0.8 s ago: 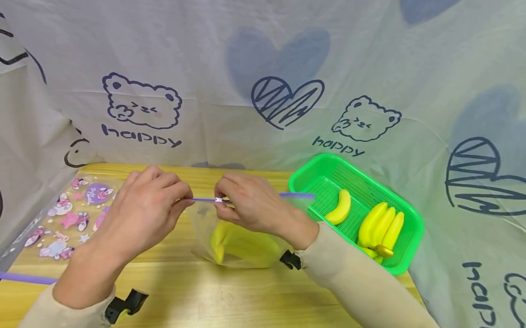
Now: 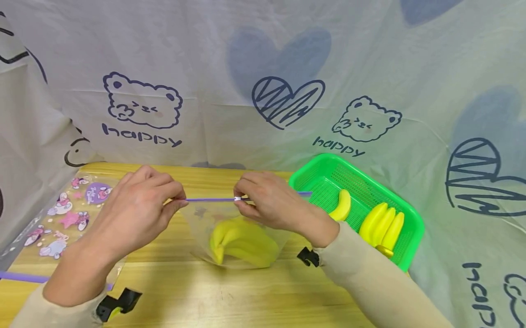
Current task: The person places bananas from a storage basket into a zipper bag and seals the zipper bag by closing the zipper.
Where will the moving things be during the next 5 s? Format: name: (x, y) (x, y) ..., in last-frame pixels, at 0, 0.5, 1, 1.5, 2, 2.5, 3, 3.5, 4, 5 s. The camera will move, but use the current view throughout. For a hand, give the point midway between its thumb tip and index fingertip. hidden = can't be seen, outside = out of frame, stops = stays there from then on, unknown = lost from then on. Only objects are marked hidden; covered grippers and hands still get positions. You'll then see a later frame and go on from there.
clear cartoon-print zipper bag: (238, 228) (233, 227) (230, 226) (227, 225) (225, 223) (232, 209) (234, 194) (234, 223) (235, 249) (233, 243)
yellow banana bunch: (242, 243) (239, 243) (235, 243) (233, 242) (231, 241) (238, 228) (236, 198) (234, 209) (236, 218) (237, 218)
left hand: (185, 201) (177, 198) (171, 197) (166, 196) (163, 195) (173, 181) (178, 188) (182, 251) (184, 290) (219, 257)
right hand: (238, 197) (256, 194) (265, 192) (274, 190) (279, 187) (283, 171) (286, 176) (293, 233) (290, 279) (242, 254)

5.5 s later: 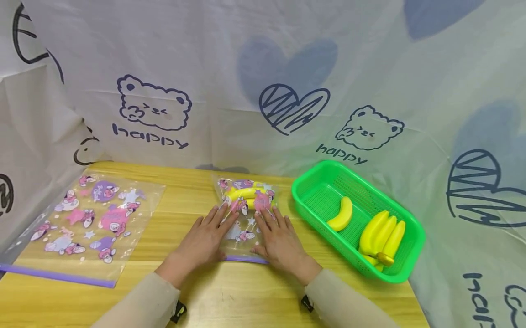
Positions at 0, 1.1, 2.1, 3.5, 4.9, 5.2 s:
clear cartoon-print zipper bag: (245, 219) (251, 200) stops
yellow banana bunch: (247, 196) (254, 179) stops
clear cartoon-print zipper bag: (88, 225) (88, 225) (96, 216) (143, 233) (168, 252) (165, 254)
left hand: (232, 230) (240, 214) (149, 222) (182, 259) (182, 274) (184, 275)
right hand: (253, 228) (265, 206) (241, 224) (217, 236) (224, 260) (211, 278)

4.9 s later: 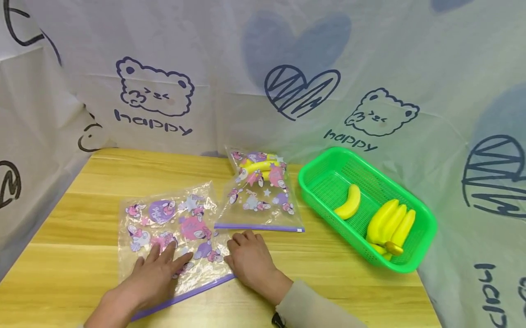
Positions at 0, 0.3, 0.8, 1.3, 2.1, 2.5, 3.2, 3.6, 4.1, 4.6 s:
clear cartoon-print zipper bag: (171, 244) (167, 247) (168, 255) (170, 254) (169, 252) (154, 268) (164, 253) (204, 238) (216, 222) (224, 222)
left hand: (188, 262) (190, 263) (199, 273) (226, 269) (221, 265) (213, 262) (189, 239) (205, 223) (186, 200) (201, 200)
right hand: (229, 248) (217, 266) (235, 235) (245, 229) (247, 237) (231, 241) (202, 241) (230, 216) (275, 200) (272, 201)

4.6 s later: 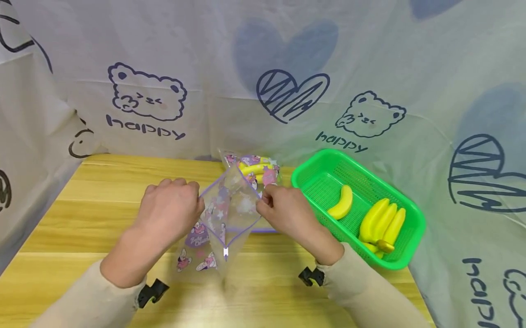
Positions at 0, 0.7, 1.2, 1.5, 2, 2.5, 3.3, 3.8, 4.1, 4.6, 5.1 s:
clear cartoon-print zipper bag: (218, 223) (228, 223) (230, 226) (223, 229) (215, 232) (212, 233) (213, 233) (209, 232) (208, 233) (203, 234) (200, 235)
left hand: (195, 203) (202, 199) (201, 203) (209, 204) (214, 203) (213, 204) (212, 204) (210, 204) (208, 204) (202, 204) (201, 205)
right hand: (265, 203) (280, 203) (280, 205) (272, 209) (259, 210) (253, 209) (256, 208) (254, 206) (292, 196) (354, 213) (370, 219)

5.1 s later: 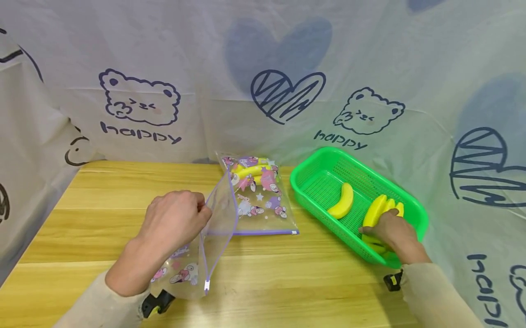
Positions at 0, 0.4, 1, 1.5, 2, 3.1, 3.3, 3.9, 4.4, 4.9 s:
clear cartoon-print zipper bag: (197, 241) (197, 242) (197, 242) (197, 241) (197, 241) (192, 241) (190, 237) (185, 229) (198, 233) (207, 236)
yellow banana bunch: (381, 221) (374, 217) (369, 214) (370, 213) (369, 212) (369, 204) (367, 196) (330, 190) (283, 204) (256, 226)
left hand: (197, 211) (197, 212) (198, 212) (198, 211) (198, 212) (193, 211) (190, 210) (188, 205) (206, 204) (215, 204)
right hand: (371, 218) (369, 218) (361, 216) (360, 210) (362, 220) (362, 211) (361, 205) (327, 200) (282, 213) (259, 232)

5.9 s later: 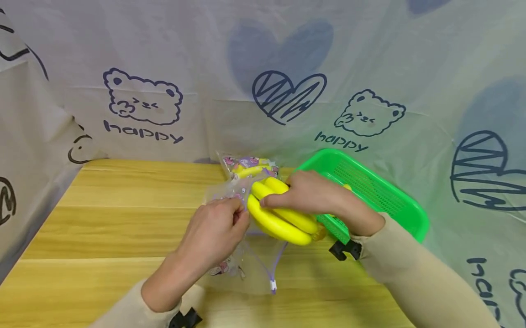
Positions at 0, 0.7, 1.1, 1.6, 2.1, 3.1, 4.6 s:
clear cartoon-print zipper bag: (240, 240) (231, 210) (230, 216) (225, 223) (226, 225) (226, 240) (234, 233)
yellow banana bunch: (281, 213) (269, 203) (274, 206) (277, 225) (269, 219) (262, 233) (232, 235)
left hand: (239, 216) (244, 216) (244, 218) (246, 216) (249, 220) (244, 217) (217, 212)
right hand: (273, 204) (267, 182) (270, 187) (270, 204) (269, 207) (254, 218) (226, 233)

